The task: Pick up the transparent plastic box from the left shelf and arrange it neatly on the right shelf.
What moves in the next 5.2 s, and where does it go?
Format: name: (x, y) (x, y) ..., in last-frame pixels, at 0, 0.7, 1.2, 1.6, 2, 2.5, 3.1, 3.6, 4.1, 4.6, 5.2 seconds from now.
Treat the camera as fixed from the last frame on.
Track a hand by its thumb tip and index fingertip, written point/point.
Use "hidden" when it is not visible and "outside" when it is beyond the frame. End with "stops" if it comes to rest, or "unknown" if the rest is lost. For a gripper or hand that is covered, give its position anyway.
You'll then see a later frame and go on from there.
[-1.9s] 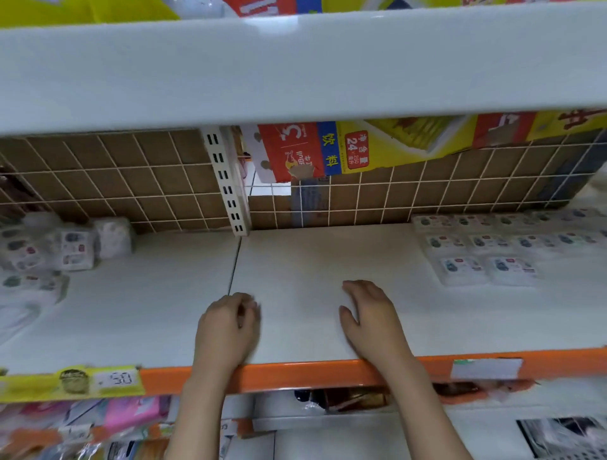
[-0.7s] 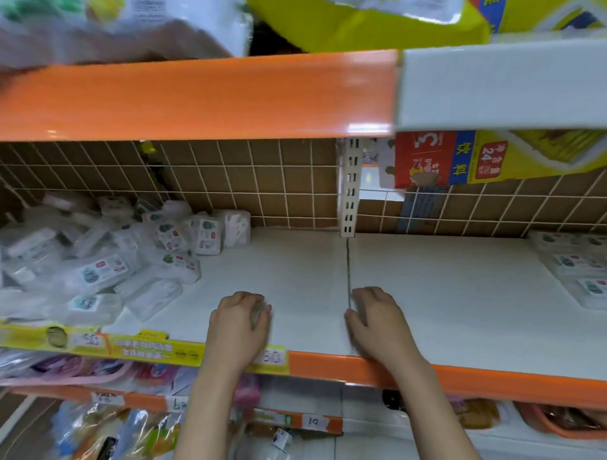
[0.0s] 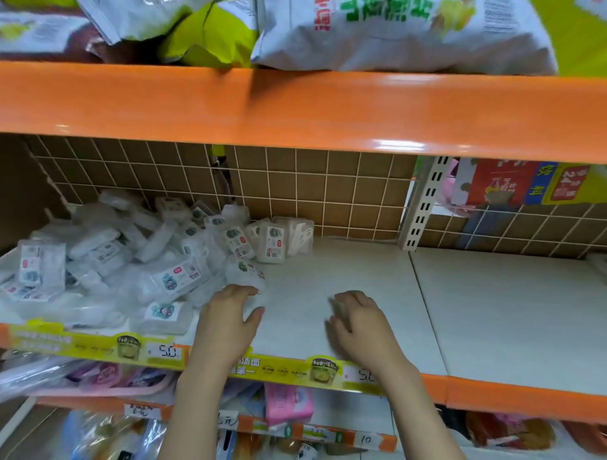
transparent plastic box with label: (301, 235) (301, 235) (301, 235) (301, 235) (297, 234) (303, 258) (315, 284) (312, 289) (311, 289) (309, 288) (463, 320)
transparent plastic box with label: (273, 243) (273, 243) (273, 243) (273, 243) (273, 243) (273, 243) (276, 247) (277, 251) (260, 241) (245, 251) (381, 314)
left hand: (259, 307)/(254, 291) (208, 267)/(207, 260) (149, 247)/(154, 242) (162, 235)/(172, 231) (167, 236)/(172, 233) (223, 227)/(223, 219) (276, 251)/(275, 226) (270, 243)/(281, 228) (252, 240)/(264, 210) (241, 257)/(237, 239) (401, 345)/(375, 292)
right hand: (334, 317)/(336, 301) (286, 290)/(294, 274) (240, 275)/(254, 261) (277, 256)/(290, 232) (291, 258)/(301, 210) (304, 273)/(303, 252) (314, 299)/(315, 274) (313, 305)/(314, 280) (308, 303)/(309, 279) (312, 309)/(310, 282) (456, 329)/(469, 303)

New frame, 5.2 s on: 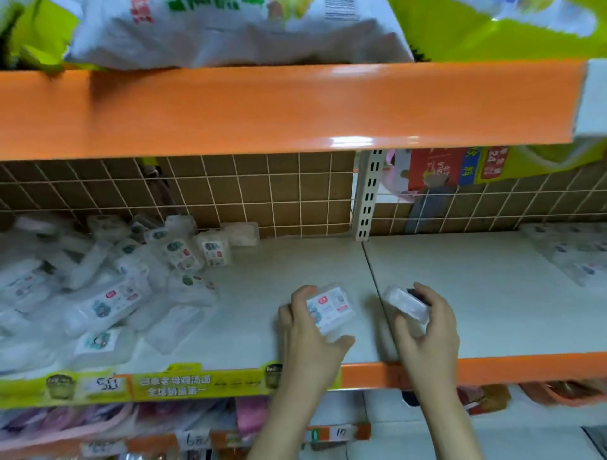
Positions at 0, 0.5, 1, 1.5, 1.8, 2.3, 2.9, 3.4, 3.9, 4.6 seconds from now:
transparent plastic box with label: (407, 304) (386, 301) (410, 289) (537, 288) (546, 290) (600, 279) outside outside outside outside
transparent plastic box with label: (328, 310) (299, 297) (323, 279) (460, 287) (462, 286) (510, 281) outside outside outside outside
left hand: (350, 338)/(319, 290) (321, 307)/(284, 288) (342, 287)/(310, 261) (494, 299)/(444, 261) (477, 300)/(448, 256) (521, 290)/(513, 268) outside outside outside outside
right hand: (400, 315)/(410, 287) (386, 311)/(388, 283) (413, 297)/(407, 274) (552, 295)/(530, 273) (561, 298)/(546, 275) outside outside outside outside outside

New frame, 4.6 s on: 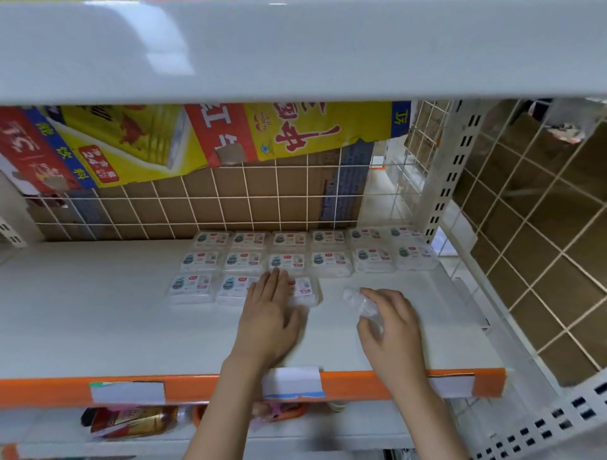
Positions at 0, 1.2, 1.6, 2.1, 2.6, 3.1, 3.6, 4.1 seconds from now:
transparent plastic box with label: (362, 304) (334, 284) (343, 281) (355, 283) (355, 283) (355, 283) hidden hidden
left hand: (300, 307)/(284, 275) (238, 323)/(226, 312) (232, 332)/(225, 343) (88, 321)/(92, 330) (30, 326)/(46, 324) outside outside outside
right hand: (368, 320)/(362, 291) (321, 304)/(322, 274) (309, 303)/(314, 284) (151, 311)/(167, 292) (116, 315)/(127, 296) (58, 318)/(77, 300) outside outside

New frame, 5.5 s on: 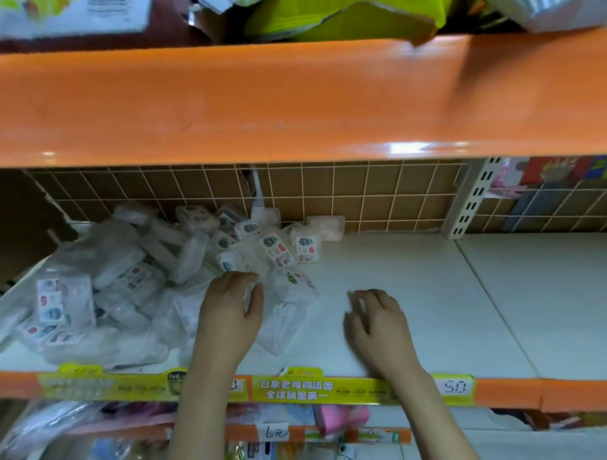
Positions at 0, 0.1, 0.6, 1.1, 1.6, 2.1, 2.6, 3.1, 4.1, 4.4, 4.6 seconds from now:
transparent plastic box with label: (305, 245) (305, 245) (305, 245) (305, 243) (339, 255) (346, 276) (351, 275) (362, 289) (508, 312) (505, 310) (524, 309)
transparent plastic box with label: (277, 248) (277, 248) (277, 248) (277, 248) (280, 254) (286, 254) (286, 231) (295, 271) (391, 304) (381, 300) (401, 301)
left hand: (256, 285)/(256, 283) (253, 283)/(254, 280) (215, 268)/(219, 271) (215, 268)/(218, 267) (273, 236)/(262, 217) (285, 263)/(276, 236) (286, 234)/(282, 208) (286, 267)/(283, 249) (414, 328)/(394, 282) (407, 322)/(379, 282) (427, 324)/(401, 283)
right hand: (354, 313)/(352, 300) (352, 313)/(350, 300) (324, 265)/(327, 238) (306, 259)/(303, 219) (342, 262)/(347, 241) (347, 287)/(352, 266) (351, 285)/(359, 262) (360, 303)/(366, 287) (499, 324)/(520, 271) (496, 324)/(523, 269) (513, 325)/(547, 285)

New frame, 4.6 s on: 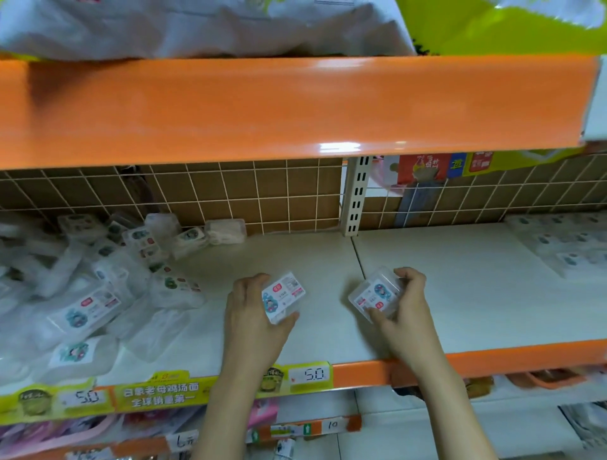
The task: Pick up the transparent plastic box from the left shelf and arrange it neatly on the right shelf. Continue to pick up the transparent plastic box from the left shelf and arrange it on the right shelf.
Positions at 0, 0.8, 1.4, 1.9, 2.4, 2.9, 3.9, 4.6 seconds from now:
transparent plastic box with label: (377, 295) (497, 293) (526, 280) outside outside outside outside outside
transparent plastic box with label: (283, 297) (445, 303) (436, 293) (568, 284) (590, 287) outside outside outside
left hand: (295, 317)/(271, 279) (473, 314)/(439, 273) (461, 310)/(429, 272) (600, 304)/(559, 268) outside/(571, 266) outside/(605, 266) outside outside
right hand: (369, 310)/(390, 272) (499, 290)/(489, 266) (501, 299)/(533, 243) outside outside outside outside outside

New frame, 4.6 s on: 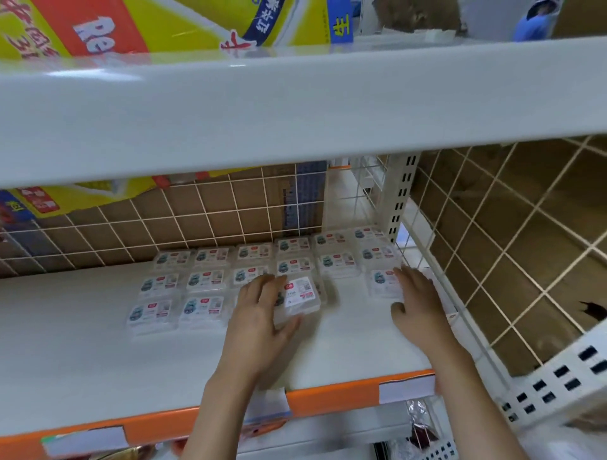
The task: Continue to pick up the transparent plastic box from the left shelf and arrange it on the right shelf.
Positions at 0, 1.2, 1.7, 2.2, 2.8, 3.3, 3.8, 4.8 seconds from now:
transparent plastic box with label: (298, 296) (352, 286) (347, 285) (347, 285) (347, 285) (347, 285) hidden hidden
left hand: (300, 316)/(288, 281) (352, 303)/(337, 265) (258, 358)/(255, 344) (81, 382)/(94, 383) outside/(11, 389) outside outside outside
right hand: (401, 301)/(397, 269) (401, 315)/(412, 288) (366, 323)/(369, 302) (192, 380)/(203, 359) (100, 372)/(118, 341) (51, 370)/(72, 343) outside outside

